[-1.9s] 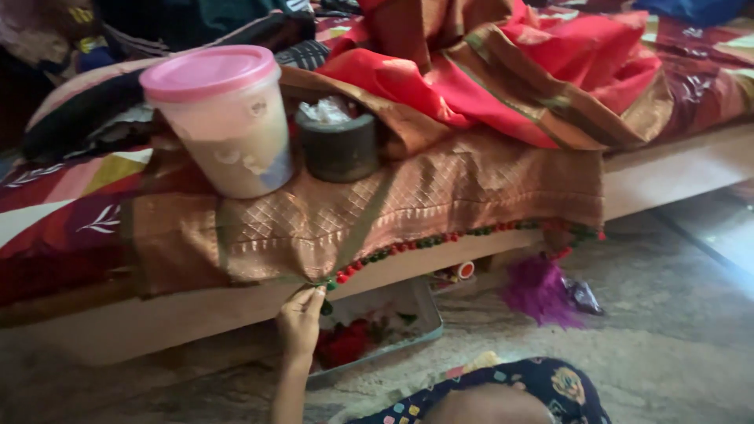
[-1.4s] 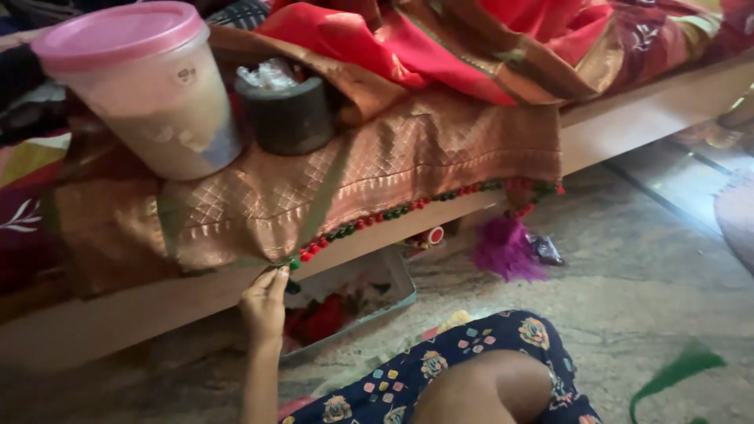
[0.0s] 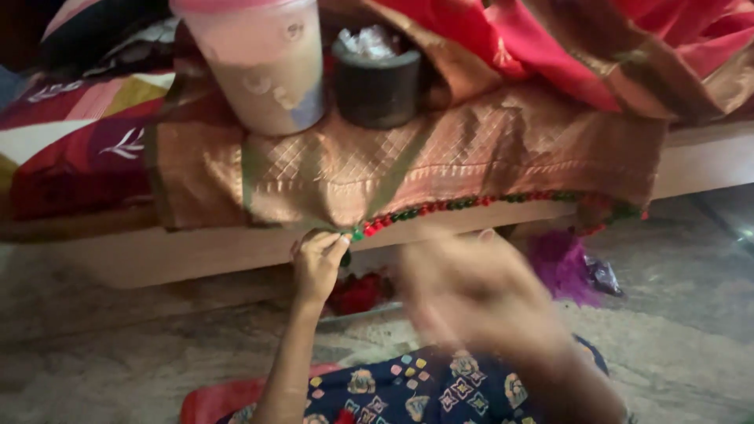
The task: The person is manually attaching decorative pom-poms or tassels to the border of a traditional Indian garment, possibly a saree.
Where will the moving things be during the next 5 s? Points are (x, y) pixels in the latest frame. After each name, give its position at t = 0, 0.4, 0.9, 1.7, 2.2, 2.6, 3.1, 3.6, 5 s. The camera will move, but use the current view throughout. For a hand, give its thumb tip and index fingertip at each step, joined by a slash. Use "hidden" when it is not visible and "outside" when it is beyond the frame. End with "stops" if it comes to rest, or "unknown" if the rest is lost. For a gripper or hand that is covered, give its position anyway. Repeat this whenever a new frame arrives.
left hand: (346, 238)/(343, 238) (346, 236)/(353, 239) (354, 237)/(356, 233) (354, 245)/(346, 240) (346, 241)/(347, 239) (350, 243)/(347, 240) (353, 248)/(357, 246) (353, 252)/(350, 252) (360, 246)/(346, 244)
right hand: (403, 293)/(409, 288) (357, 231)/(356, 226) (362, 227)/(356, 226) (348, 238)/(336, 233) (366, 243)/(361, 237) (322, 227)/(328, 227) (368, 246)/(358, 236) (380, 266)/(363, 249) (355, 252)/(350, 239)

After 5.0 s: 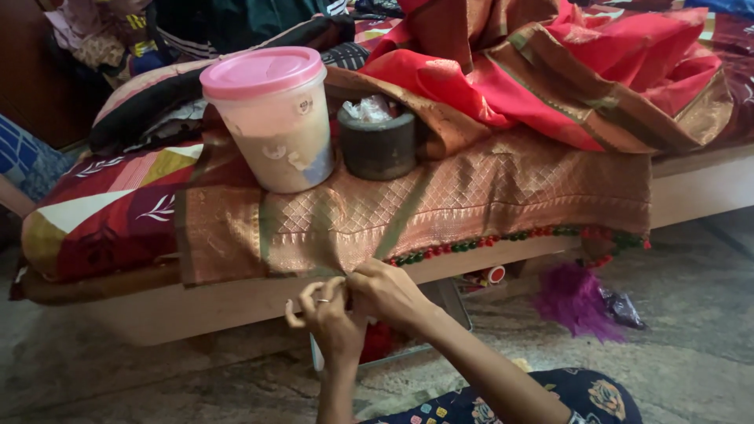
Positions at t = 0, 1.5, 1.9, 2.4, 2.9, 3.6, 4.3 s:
left hand: (363, 288)/(350, 287) (359, 291)/(363, 270) (364, 285)/(335, 249) (353, 278)/(351, 265) (347, 271)/(348, 269) (348, 266)/(348, 266) (344, 266)/(342, 269)
right hand: (358, 295)/(352, 283) (366, 271)/(362, 271) (365, 270)/(361, 271) (362, 269)/(359, 270) (360, 277)/(361, 275) (356, 277)/(358, 263) (366, 274)/(366, 275)

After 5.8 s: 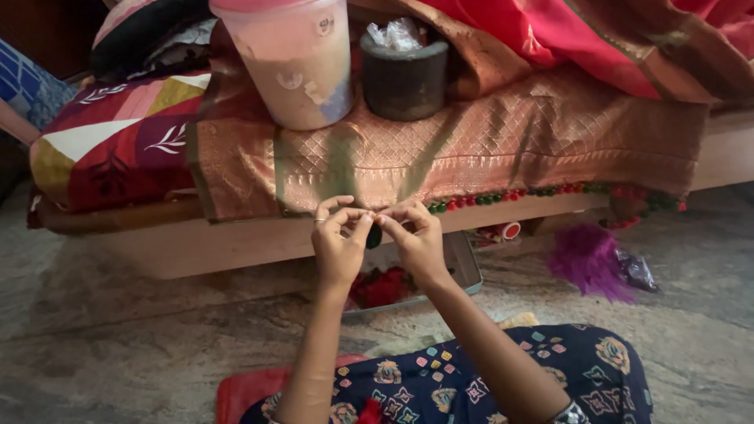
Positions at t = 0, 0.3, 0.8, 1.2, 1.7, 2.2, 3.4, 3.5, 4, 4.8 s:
black-handled scissors: hidden hidden hidden hidden hidden outside (445, 283) (445, 285) (484, 293) (451, 244)
green thread bundle: (373, 236) (381, 230) (385, 240) (376, 232) (376, 233) (363, 225) (359, 227) (359, 228) (371, 224) (370, 238)
red saree with gold tasselled border: (459, 137) (461, 137) (463, 147) (457, 129) (444, 141) (438, 135) (429, 130) (430, 129) (447, 132) (445, 130)
left hand: (365, 215)/(364, 214) (357, 208)/(360, 210) (368, 205)/(371, 225) (354, 215)/(363, 212) (371, 232)/(366, 232) (351, 217)/(352, 224) (350, 226)/(350, 231) (351, 225)/(353, 230) (367, 213)/(371, 216) (369, 235)/(383, 235)
right hand: (381, 221)/(380, 218) (395, 209)/(395, 208) (389, 209)/(391, 210) (385, 219)/(387, 218) (441, 370)/(434, 360) outside (453, 305)/(461, 313) (454, 308)/(465, 315) (496, 314)/(509, 320) (490, 284)/(510, 261)

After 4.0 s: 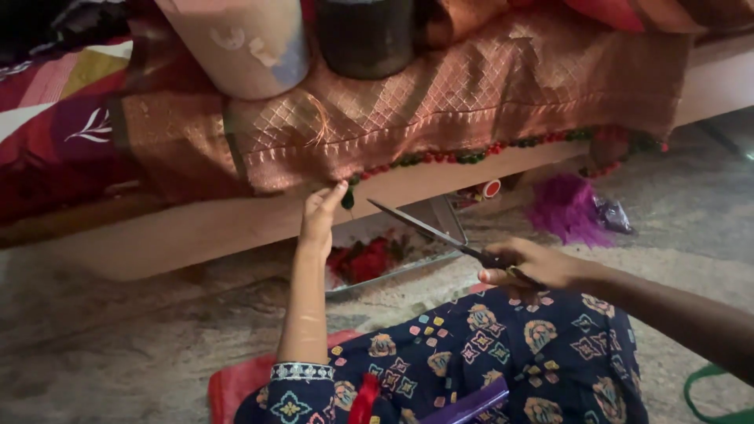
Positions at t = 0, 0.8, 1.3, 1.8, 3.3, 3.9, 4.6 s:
black-handled scissors: (464, 249) (429, 203) (419, 202) (422, 205) hidden (471, 398) (471, 398)
green thread bundle: (348, 197) (338, 212) (335, 216) (335, 216) (418, 280) (454, 321) (454, 321)
red saree with gold tasselled border: (418, 94) (416, 92) (418, 91) (417, 92) (395, 107) (400, 104) (411, 98)
left hand: (341, 185)/(345, 188) (345, 206)/(360, 206) (347, 209)/(359, 210) (344, 208)/(354, 209) (330, 252)/(326, 258) (303, 197)/(309, 190) (331, 196)/(335, 195)
right hand: (480, 271)/(494, 276) (472, 243)/(491, 217) (460, 235)/(475, 212) (457, 241)/(473, 216) (423, 313)/(423, 324) (509, 342)/(510, 346) (370, 229)/(364, 231)

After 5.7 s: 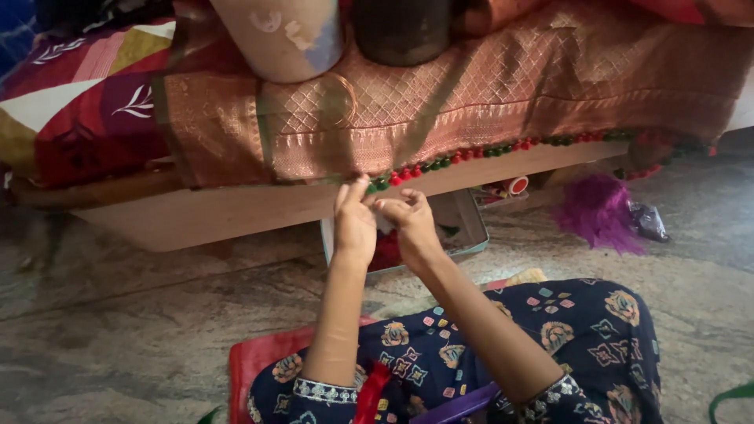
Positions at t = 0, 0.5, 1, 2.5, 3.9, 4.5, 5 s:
red saree with gold tasselled border: (450, 92) (453, 93) (454, 91) (449, 93) (436, 102) (443, 101) (448, 102)
left hand: (360, 180)/(363, 182) (345, 175)/(357, 173) (375, 180)/(378, 185) (372, 177)/(389, 171) (411, 194)/(420, 190) (330, 185)/(374, 177) (361, 185)/(373, 186)
right hand: (387, 200)/(402, 187) (460, 152)/(452, 158) (457, 148)/(449, 152) (567, 131)/(563, 131) (593, 129)/(587, 124) (585, 138)/(577, 134) (585, 141)/(576, 137)

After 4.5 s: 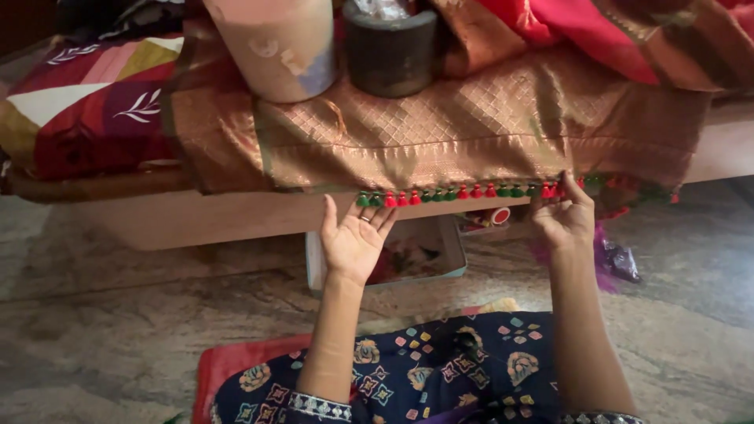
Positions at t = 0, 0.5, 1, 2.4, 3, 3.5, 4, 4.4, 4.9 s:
left hand: (325, 197)/(369, 192) (356, 199)/(367, 201) (359, 208)/(364, 206) (367, 208)/(368, 205) (377, 204)/(383, 208) (388, 211)/(390, 224) (384, 240)/(382, 231) (334, 196)/(344, 194) (375, 200)/(379, 200)
right hand: (570, 171)/(563, 166) (571, 173)/(562, 169) (565, 173)/(560, 172) (385, 205)/(385, 204) (387, 213)/(392, 214) (416, 213)/(417, 206) (522, 180)/(503, 183) (552, 178)/(541, 171) (601, 165)/(585, 155)

